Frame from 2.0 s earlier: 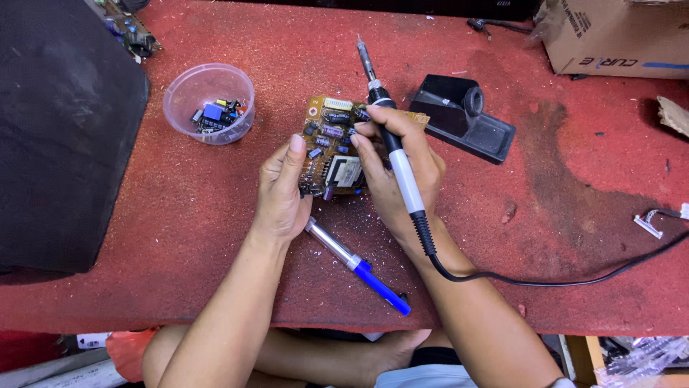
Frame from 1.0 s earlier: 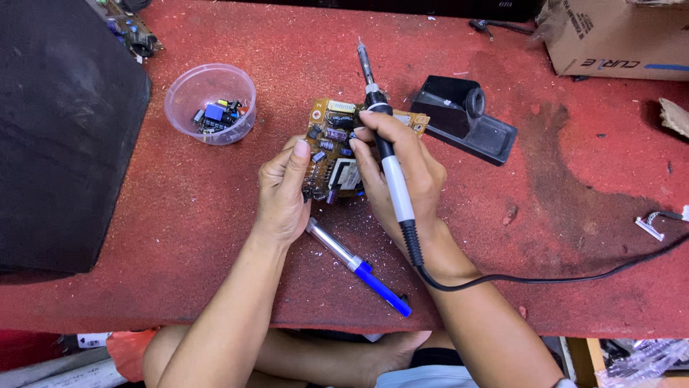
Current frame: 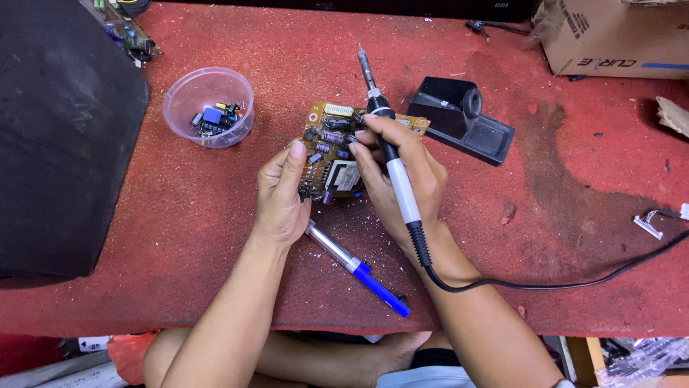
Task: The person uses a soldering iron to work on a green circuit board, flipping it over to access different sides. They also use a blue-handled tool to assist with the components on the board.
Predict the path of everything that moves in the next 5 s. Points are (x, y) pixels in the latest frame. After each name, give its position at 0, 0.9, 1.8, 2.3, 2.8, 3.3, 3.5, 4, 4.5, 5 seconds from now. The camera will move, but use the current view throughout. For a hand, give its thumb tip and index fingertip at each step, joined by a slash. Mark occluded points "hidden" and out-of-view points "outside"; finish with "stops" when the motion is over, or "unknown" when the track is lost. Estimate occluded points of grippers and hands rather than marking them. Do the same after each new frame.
green and brown circuit board: (357, 154) (360, 154) (356, 150) (348, 151) (343, 151) (345, 151) (348, 151) (348, 151) (347, 152) (345, 158)
soldering iron: (392, 157) (392, 157) (401, 152) (380, 164) (380, 161) (373, 164) (371, 164) (369, 167) (393, 153) (384, 161)
small dark capacitor: (351, 138) (352, 138) (353, 139) (337, 151) (333, 149) (333, 151) (334, 151) (331, 151) (351, 136) (348, 141)
left hand: (306, 146)/(326, 139) (305, 147)/(325, 141) (297, 138)/(316, 132) (293, 148)/(290, 141) (316, 152)/(315, 145) (320, 153)/(317, 148) (319, 153)/(317, 151) (317, 153)/(317, 149) (314, 150)/(280, 124) (311, 144)/(305, 133)
right hand: (355, 142)/(369, 119) (358, 141)/(368, 116) (361, 143)/(380, 112) (343, 158)/(361, 127) (337, 157)/(362, 123) (337, 158)/(355, 129) (338, 157)/(351, 130) (336, 157)/(346, 133) (360, 139)/(372, 118) (352, 144)/(357, 125)

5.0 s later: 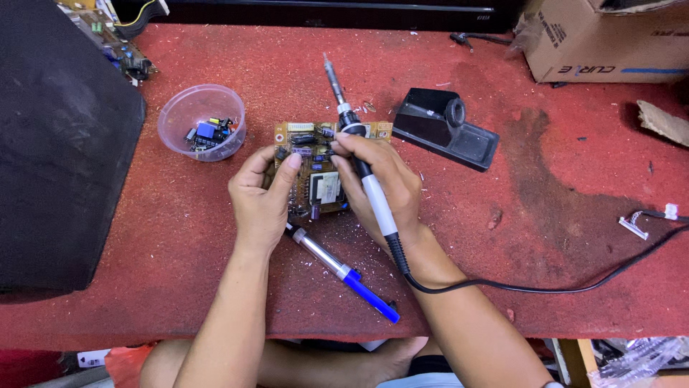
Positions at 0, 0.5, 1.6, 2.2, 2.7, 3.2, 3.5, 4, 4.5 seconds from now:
soldering iron: (365, 171) (355, 173) (355, 175) (372, 168) (398, 161) (398, 157) (386, 164) (365, 178) (362, 177)
small dark capacitor: (329, 153) (321, 155) (319, 159) (324, 157) (345, 153) (348, 150) (340, 153) (325, 156) (322, 154)
left hand: (298, 157)/(292, 146) (300, 158)/(298, 148) (304, 162)/(304, 155) (305, 162)/(304, 153) stops
right hand: (334, 156)/(337, 139) (330, 155)/(328, 139) (323, 161)/(326, 142) (330, 160)/(345, 133) (348, 154)/(378, 123) (349, 156)/(381, 118) (343, 154)/(367, 128) (331, 161)/(342, 149) (327, 157)/(340, 147)

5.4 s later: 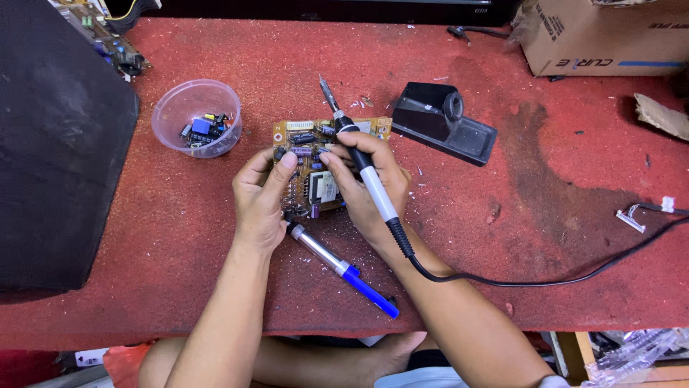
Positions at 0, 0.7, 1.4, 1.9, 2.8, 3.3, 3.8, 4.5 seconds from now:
green and brown circuit board: (331, 166) (334, 166) (327, 170) (329, 171) (327, 172) (330, 173) (319, 170) (341, 183)
soldering iron: (366, 166) (361, 171) (341, 182) (361, 175) (356, 171) (356, 172) (357, 163) (398, 147)
small dark capacitor: (322, 151) (322, 155) (312, 159) (319, 159) (320, 157) (322, 159) (320, 152) (354, 142)
left hand: (302, 154)/(301, 148) (302, 162)/(301, 154) (300, 161)/(299, 157) (302, 162)/(301, 158) (308, 168)/(302, 159) (322, 174)/(290, 133) (303, 157)/(288, 139) (328, 162)/(315, 153)
right hand: (325, 152)/(340, 136) (326, 157)/(337, 141) (319, 162)/(315, 157) (330, 161)/(336, 146) (329, 159)/(330, 139) (327, 161)/(326, 143) (325, 154)/(327, 135) (356, 145)/(372, 113)

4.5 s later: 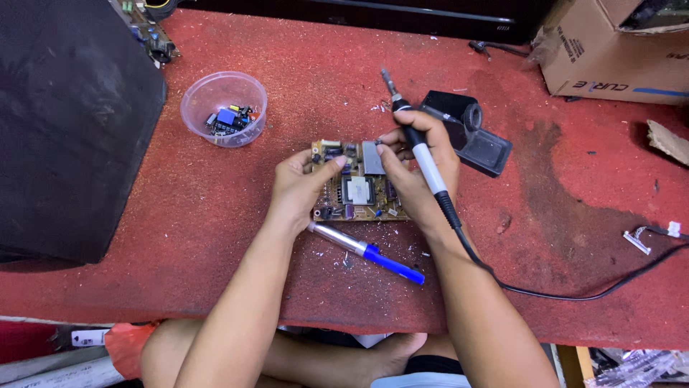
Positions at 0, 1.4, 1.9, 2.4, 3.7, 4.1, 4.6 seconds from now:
green and brown circuit board: (361, 181) (357, 188) (357, 188) (357, 188) (357, 188) (357, 184) (356, 167)
soldering iron: (421, 150) (395, 163) (393, 165) (396, 165) (386, 166) (400, 156) (420, 154)
small dark capacitor: (379, 142) (346, 166) (343, 173) (346, 171) (347, 170) (365, 156) (374, 147)
left hand: (350, 160)/(336, 151) (341, 171)/(341, 165) (338, 177)/(337, 174) (335, 172)/(338, 170) (339, 170)/(337, 168) (330, 177)/(308, 175) (328, 163)/(315, 141)
right hand: (380, 145)/(399, 115) (347, 169)/(364, 135) (345, 175)/(361, 140) (347, 177)/(361, 142) (353, 173)/(355, 146) (370, 160)/(373, 135) (379, 151)/(397, 124)

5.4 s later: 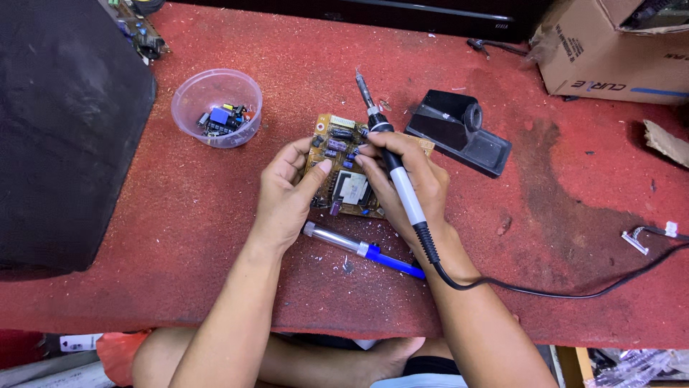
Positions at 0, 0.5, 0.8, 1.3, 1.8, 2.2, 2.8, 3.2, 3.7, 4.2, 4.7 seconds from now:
green and brown circuit board: (364, 170) (365, 171) (365, 170) (367, 170) (368, 171) (367, 172) (365, 171) (366, 172) (362, 173) (360, 176) (352, 180)
soldering iron: (396, 167) (397, 166) (395, 166) (394, 170) (391, 171) (385, 174) (388, 172) (392, 173) (426, 142) (414, 149) (396, 154)
small dark capacitor: (356, 152) (356, 149) (356, 150) (358, 149) (358, 151) (356, 152) (358, 153) (358, 154) (365, 157) (361, 161) (352, 167)
left hand: (332, 163)/(327, 137) (335, 164)/(329, 139) (335, 165)/(329, 139) (334, 167)/(328, 140) (337, 171)/(332, 145) (338, 171)/(333, 144) (340, 174)/(335, 147) (337, 171)/(330, 149) (336, 171)/(331, 152) (351, 177)/(332, 154) (350, 167)/(326, 152)
right hand: (363, 155)/(372, 137) (363, 152)/(373, 137) (363, 152)/(373, 137) (361, 155)/(371, 141) (363, 155)/(365, 141) (362, 156)/(361, 143) (365, 156)/(363, 141) (365, 154)/(367, 142) (364, 158)/(410, 106) (360, 167)/(392, 115) (352, 173)/(373, 126)

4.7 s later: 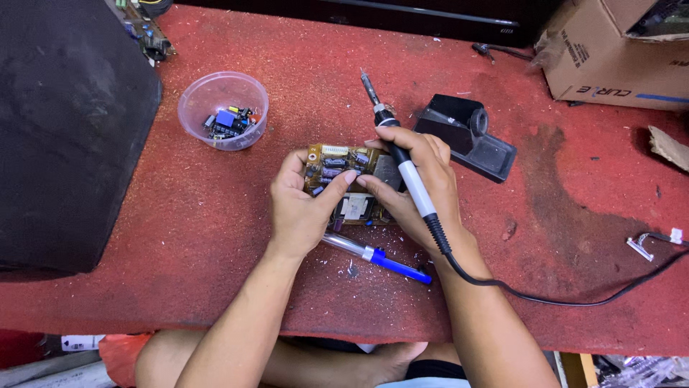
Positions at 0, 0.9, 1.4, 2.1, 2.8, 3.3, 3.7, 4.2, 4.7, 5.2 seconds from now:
green and brown circuit board: (360, 185) (358, 170) (343, 177) (374, 185) (373, 186) (378, 199) stops
soldering iron: (404, 160) (393, 177) (395, 217) (474, 175) (477, 170) (484, 165) (485, 170) (484, 168) (492, 174) (480, 160)
blue and silver desoldering pump: (368, 253) (368, 253) (368, 253) (368, 253) (368, 253) (368, 253) (368, 253) (366, 262) (281, 118) (300, 150)
left hand: (356, 172)/(332, 157) (323, 155)/(314, 165) (324, 157)/(313, 163) (335, 176)/(334, 169) (333, 188)/(329, 174) (321, 188)/(316, 200) (327, 198)/(316, 212) (366, 271)/(368, 249) (285, 94)/(298, 116) (324, 158)/(323, 162)
right hand: (359, 179)/(381, 132) (365, 172)/(371, 147) (356, 219)/(361, 189) (464, 160)/(443, 160) (469, 154)/(449, 156) (478, 148)/(455, 151) (482, 158)/(455, 157) (469, 158)/(455, 156) (472, 156)/(467, 168) (462, 141)/(456, 150)

